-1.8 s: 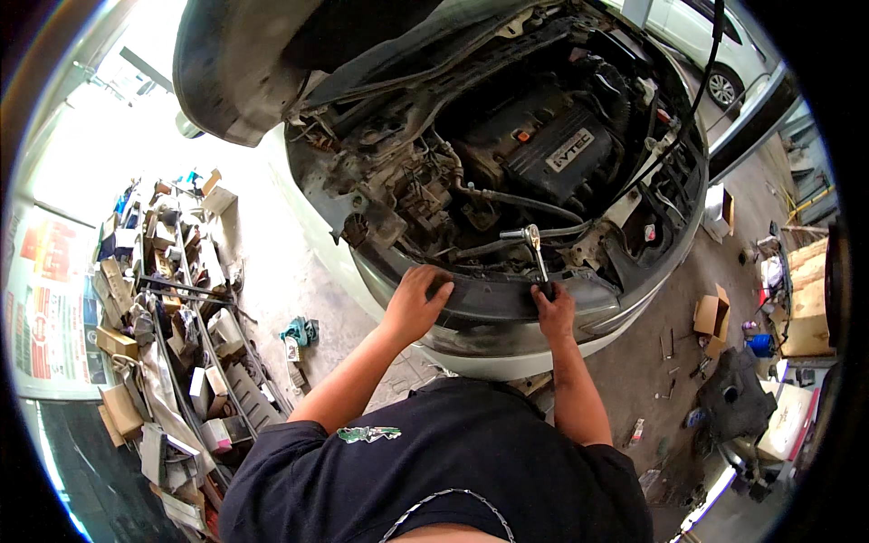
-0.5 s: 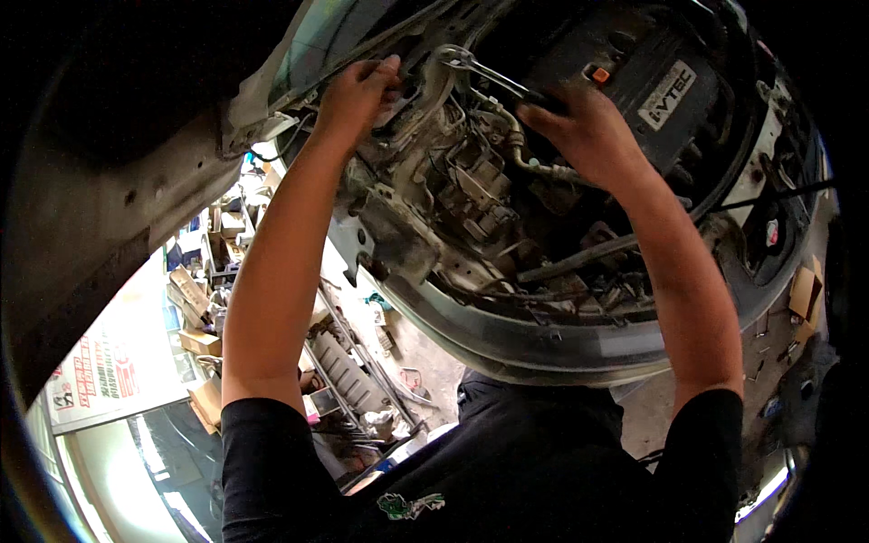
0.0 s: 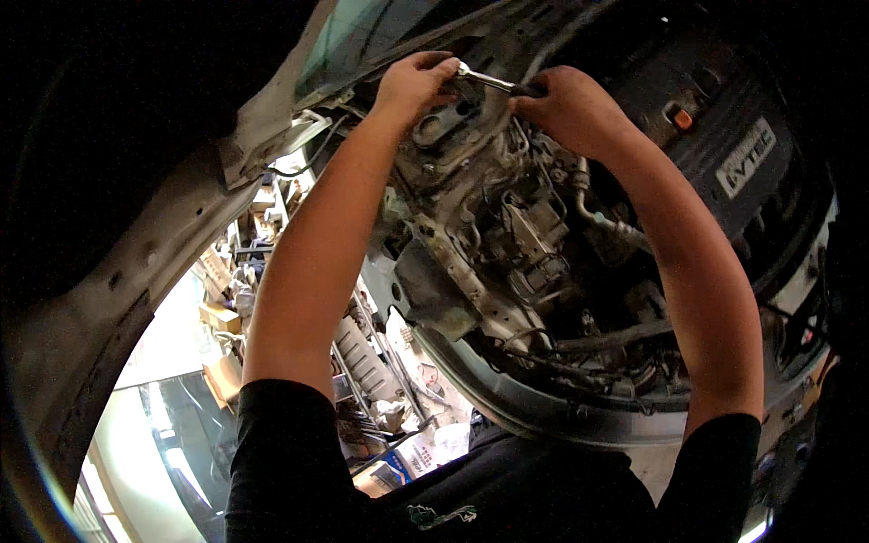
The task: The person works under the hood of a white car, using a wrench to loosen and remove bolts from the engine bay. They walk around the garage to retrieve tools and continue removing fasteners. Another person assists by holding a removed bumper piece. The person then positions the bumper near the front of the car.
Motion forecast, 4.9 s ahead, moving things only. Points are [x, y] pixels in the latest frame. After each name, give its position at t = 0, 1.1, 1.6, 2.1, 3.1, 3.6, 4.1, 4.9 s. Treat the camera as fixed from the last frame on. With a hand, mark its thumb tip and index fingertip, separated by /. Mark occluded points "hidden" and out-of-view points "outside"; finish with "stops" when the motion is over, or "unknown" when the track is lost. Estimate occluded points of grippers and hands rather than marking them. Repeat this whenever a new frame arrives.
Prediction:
chrome ratchet wrench with black grip: [500, 84] [492, 110] [506, 71] [498, 83] [496, 67] [500, 62] [503, 63] [491, 70]
left hand: [457, 59]/[451, 58] [471, 95]/[459, 83] [488, 83]/[463, 89] [488, 76]/[466, 86] [485, 72]/[465, 77] [492, 69]/[469, 81] [492, 72]/[470, 77] [474, 90]/[446, 91]
right hand: [513, 101]/[538, 99] [515, 136]/[529, 135] [534, 82]/[547, 73] [519, 95]/[541, 90] [522, 74]/[541, 65] [510, 73]/[534, 60] [494, 81]/[540, 67] [510, 79]/[542, 69]

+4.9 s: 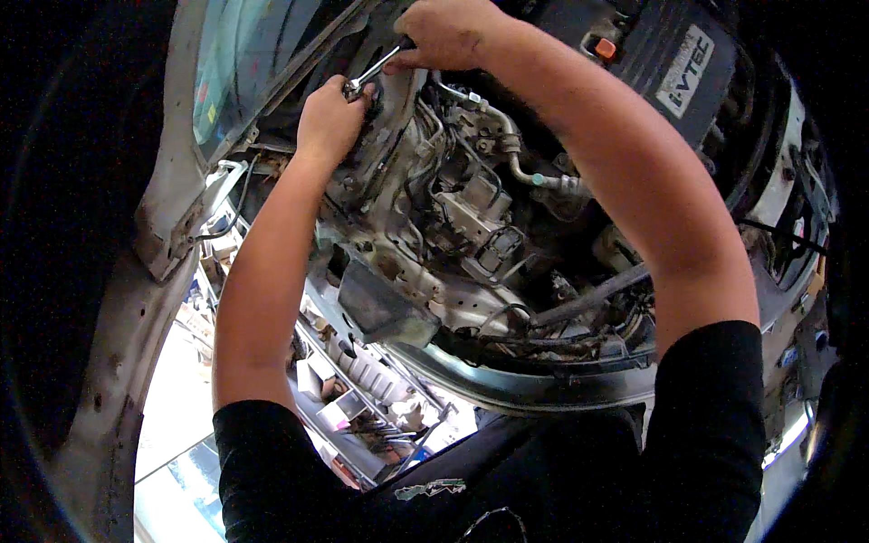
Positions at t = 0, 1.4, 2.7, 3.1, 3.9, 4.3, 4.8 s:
chrome ratchet wrench with black grip: [383, 61] [353, 79] [353, 93] [353, 104] [360, 84] [365, 95] [366, 41]
left hand: [373, 87]/[347, 97] [335, 96]/[307, 103] [336, 90]/[309, 101] [337, 92]/[308, 106] [328, 92]/[312, 96] [359, 101]/[352, 90] [365, 54]/[350, 61]
right hand: [402, 65]/[435, 43] [382, 76]/[397, 76] [379, 111]/[390, 106] [380, 126]/[388, 119] [369, 101]/[392, 98] [369, 107]/[389, 103] [395, 42]/[400, 31]

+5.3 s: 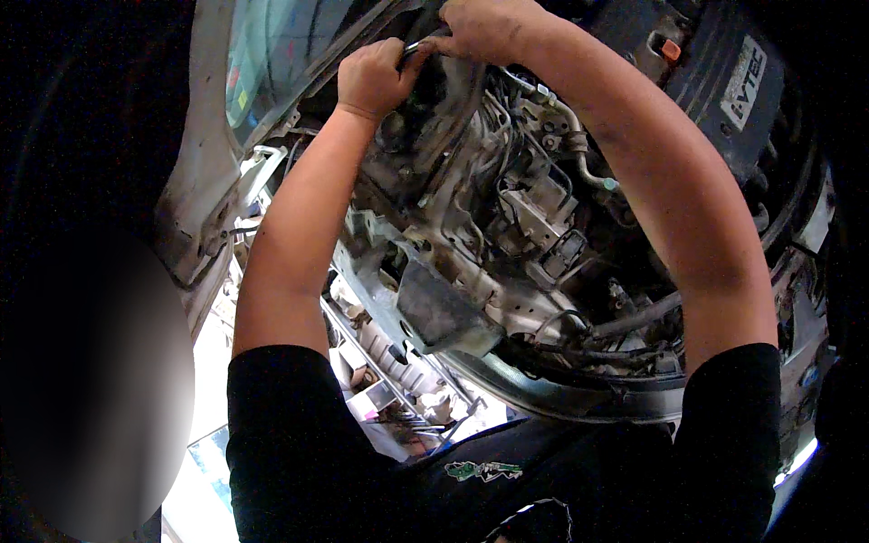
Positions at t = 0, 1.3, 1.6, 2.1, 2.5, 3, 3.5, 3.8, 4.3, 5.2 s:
chrome ratchet wrench with black grip: [418, 45] [415, 58] [420, 36] [417, 35] [418, 34] [407, 47] [386, 41] [378, 82] [410, 131] [410, 116]
left hand: [429, 50]/[398, 59] [402, 59]/[392, 54] [418, 48]/[395, 53] [415, 46]/[391, 58] [418, 45]/[395, 51] [418, 46]/[393, 58] [373, 68]/[345, 64] [362, 116]/[335, 109] [391, 164]/[363, 151] [406, 160]/[368, 157]
right hand: [434, 47]/[470, 33] [429, 71]/[469, 77] [447, 41]/[480, 29] [439, 35]/[474, 15] [437, 42]/[469, 26] [433, 43]/[467, 33] [411, 37]/[451, 7] [407, 80]/[460, 50] [430, 139]/[471, 110] [461, 105]/[460, 84]

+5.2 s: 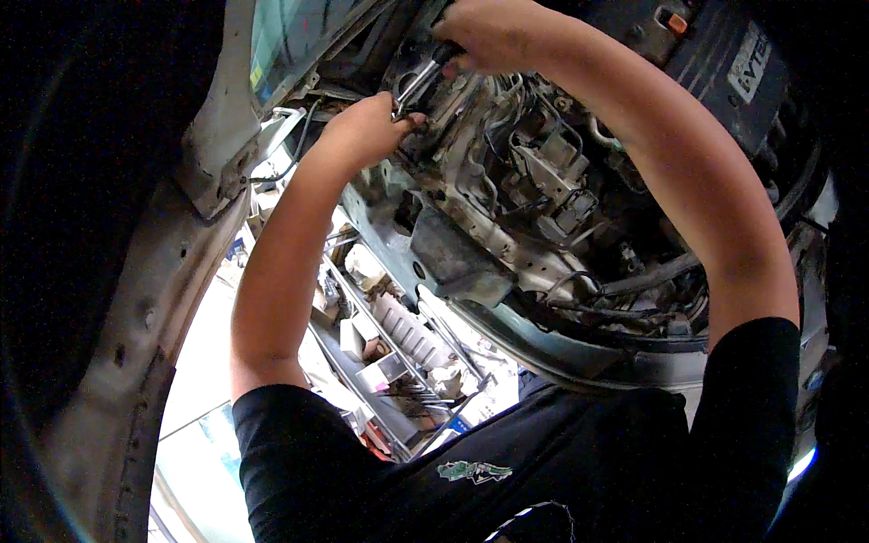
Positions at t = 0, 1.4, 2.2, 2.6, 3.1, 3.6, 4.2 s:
chrome ratchet wrench with black grip: [425, 76] [436, 89] [415, 64] [422, 65] [432, 62] [427, 70] [376, 75]
left hand: [421, 117]/[384, 116] [419, 108]/[412, 94] [425, 85]/[409, 102] [437, 88]/[421, 98] [430, 88]/[424, 86] [422, 117]/[406, 102] [381, 101]/[360, 96]
right hand: [474, 65]/[473, 48] [452, 103]/[491, 87] [437, 57]/[452, 36] [437, 72]/[460, 51] [448, 73]/[477, 60] [447, 78]/[469, 59] [417, 80]/[424, 74]

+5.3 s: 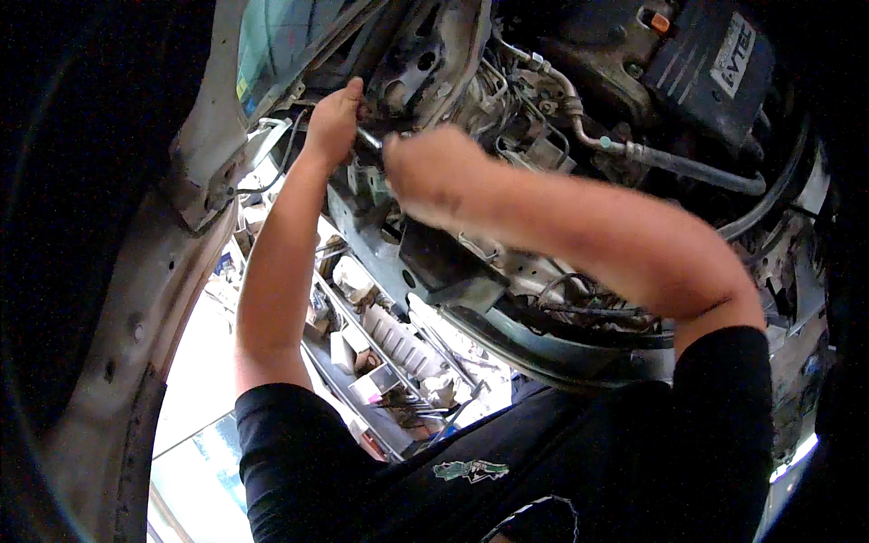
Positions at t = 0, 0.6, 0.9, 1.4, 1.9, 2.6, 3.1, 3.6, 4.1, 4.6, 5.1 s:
chrome ratchet wrench with black grip: [376, 144] [377, 84] [379, 135] [385, 59] [366, 74] [380, 120] [372, 66] [384, 91] [360, 70] [365, 79] [378, 74]
left hand: [354, 78]/[360, 110] [349, 76]/[360, 104] [352, 89]/[360, 107] [356, 82]/[358, 98] [373, 89]/[356, 101] [380, 101]/[361, 108] [378, 82]/[362, 105] [382, 100]/[371, 98] [374, 80]/[362, 102] [382, 79]/[363, 101] [375, 87]/[362, 97]
right hand: [398, 170]/[410, 166] [424, 97]/[426, 86] [422, 148]/[424, 142] [421, 81]/[416, 70] [404, 52]/[395, 45] [412, 136]/[417, 139] [391, 65]/[399, 42] [404, 94]/[415, 91] [379, 54]/[374, 44] [386, 69]/[405, 46] [405, 65]/[412, 62]

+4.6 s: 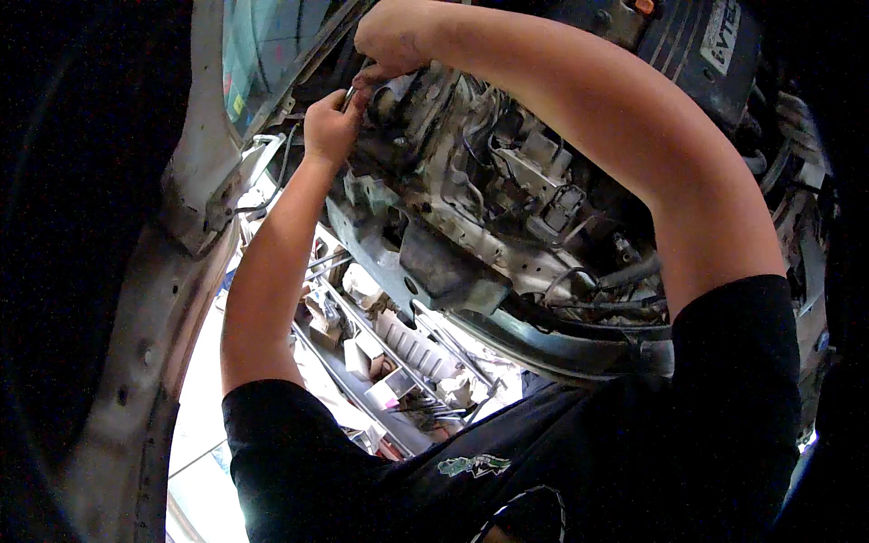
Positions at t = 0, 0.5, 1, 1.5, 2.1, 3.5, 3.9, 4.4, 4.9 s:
chrome ratchet wrench with black grip: [353, 90] [364, 83] [370, 96] [364, 73] [348, 64] [361, 83] [357, 83] [336, 58] [351, 92]
left hand: [369, 89]/[354, 111] [363, 96]/[351, 108] [365, 105]/[354, 106] [362, 92]/[350, 104] [347, 77]/[342, 105] [365, 96]/[350, 107] [365, 108]/[346, 99] [343, 84]/[316, 85] [351, 89]/[342, 77]
right hand: [372, 78]/[389, 53] [391, 72]/[398, 68] [400, 91]/[405, 91] [378, 47]/[388, 38] [343, 41]/[358, 28] [390, 67]/[389, 66] [394, 76]/[405, 63] [363, 51]/[379, 37] [389, 107]/[389, 102]

